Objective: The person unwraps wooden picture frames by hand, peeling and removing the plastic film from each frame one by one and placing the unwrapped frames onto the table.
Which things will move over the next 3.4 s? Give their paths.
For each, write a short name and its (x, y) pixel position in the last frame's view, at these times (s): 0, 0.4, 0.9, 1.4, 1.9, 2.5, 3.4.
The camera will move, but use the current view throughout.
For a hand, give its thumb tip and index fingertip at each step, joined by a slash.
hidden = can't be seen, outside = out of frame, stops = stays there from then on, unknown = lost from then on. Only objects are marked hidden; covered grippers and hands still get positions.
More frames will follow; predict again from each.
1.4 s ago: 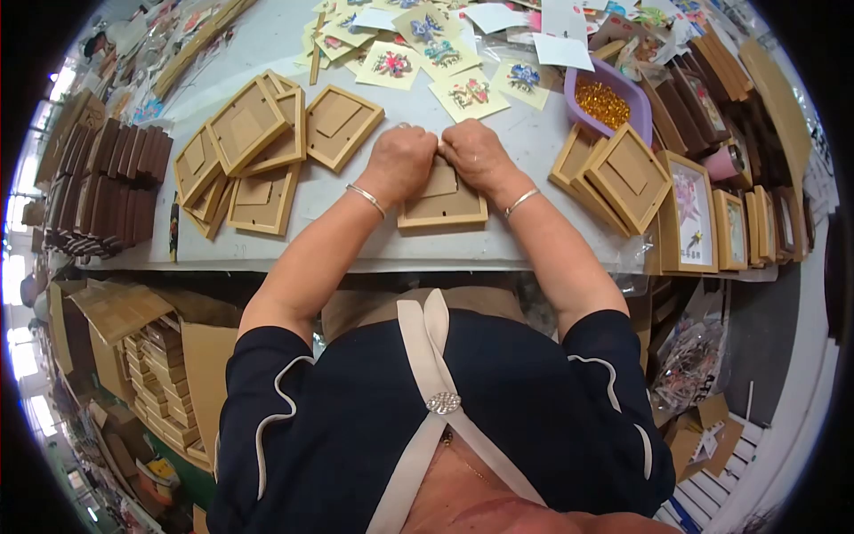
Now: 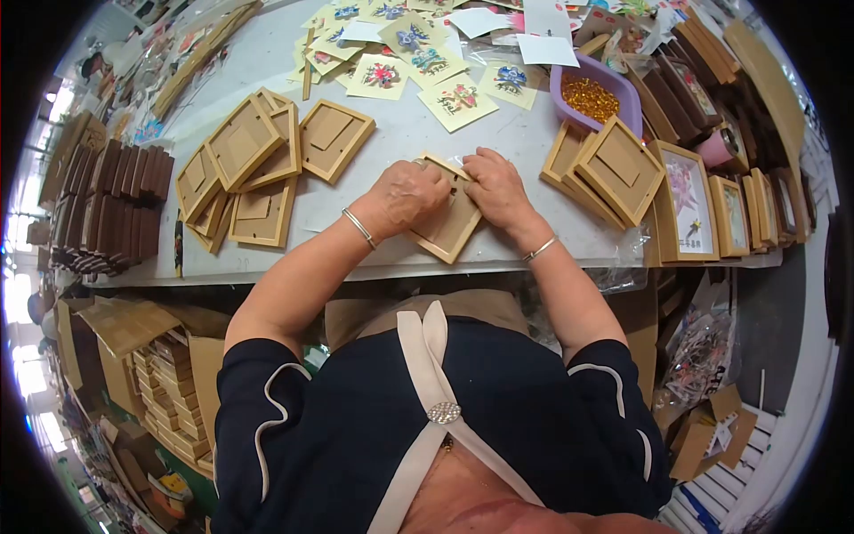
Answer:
light wooden picture frame: (444, 210) (443, 216) (436, 225) (613, 148) (594, 137) (636, 157) (637, 160)
light wooden picture frame: (243, 142) (243, 142) (243, 142) (243, 142) (243, 138) (250, 145) (435, 224)
small metal hand tool: hidden hidden (434, 169) (297, 180) (222, 167) (220, 160) hidden
left hand: (439, 187)/(432, 187) (440, 182)/(435, 182) (423, 174)/(418, 175) (296, 193)/(298, 190) (222, 176)/(226, 178) (225, 170)/(229, 171) (420, 194)/(414, 197)
right hand: (470, 185)/(467, 175) (463, 182)/(464, 179) (459, 191)/(465, 189) (655, 165)/(656, 162) (631, 147)/(634, 136) (664, 164)/(672, 155) (448, 190)/(446, 177)

